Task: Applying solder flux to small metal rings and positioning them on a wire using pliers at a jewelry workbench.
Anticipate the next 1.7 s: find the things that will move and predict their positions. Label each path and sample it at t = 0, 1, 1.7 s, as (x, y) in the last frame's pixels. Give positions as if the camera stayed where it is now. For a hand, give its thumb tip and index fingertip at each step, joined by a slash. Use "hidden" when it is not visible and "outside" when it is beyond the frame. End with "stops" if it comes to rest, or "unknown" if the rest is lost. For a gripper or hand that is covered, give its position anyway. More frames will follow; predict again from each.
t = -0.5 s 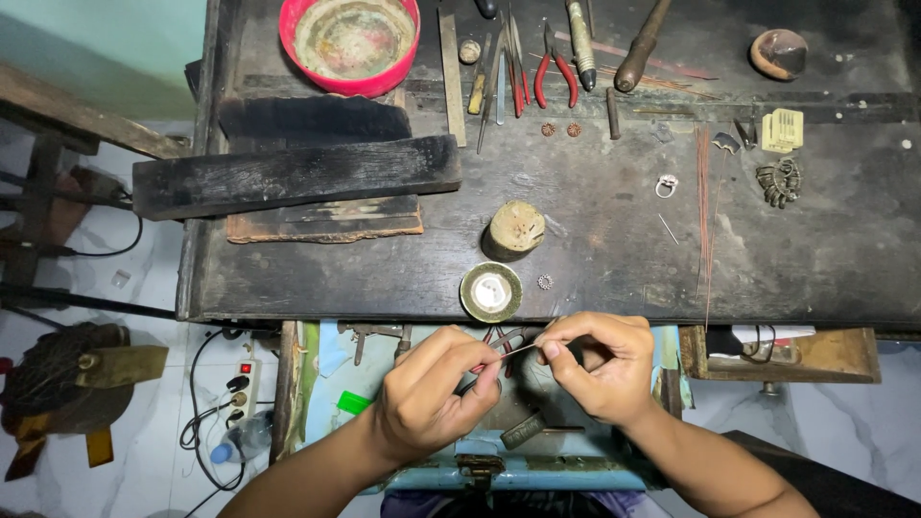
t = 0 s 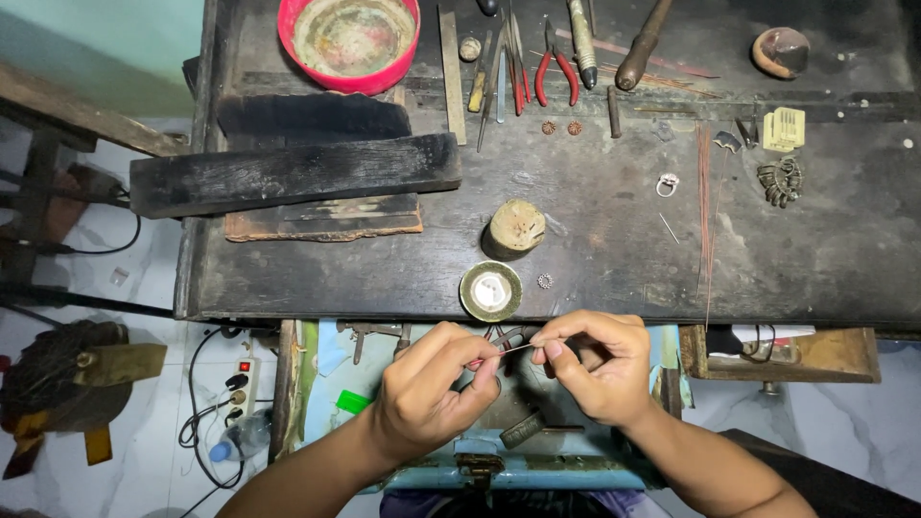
thin metal wire: (514, 348) (507, 337) (524, 313)
left hand: (493, 357)/(492, 353) (478, 347)/(480, 346) (451, 301)/(454, 298)
right hand: (545, 338)/(538, 345) (544, 330)/(534, 330) (587, 299)/(590, 321)

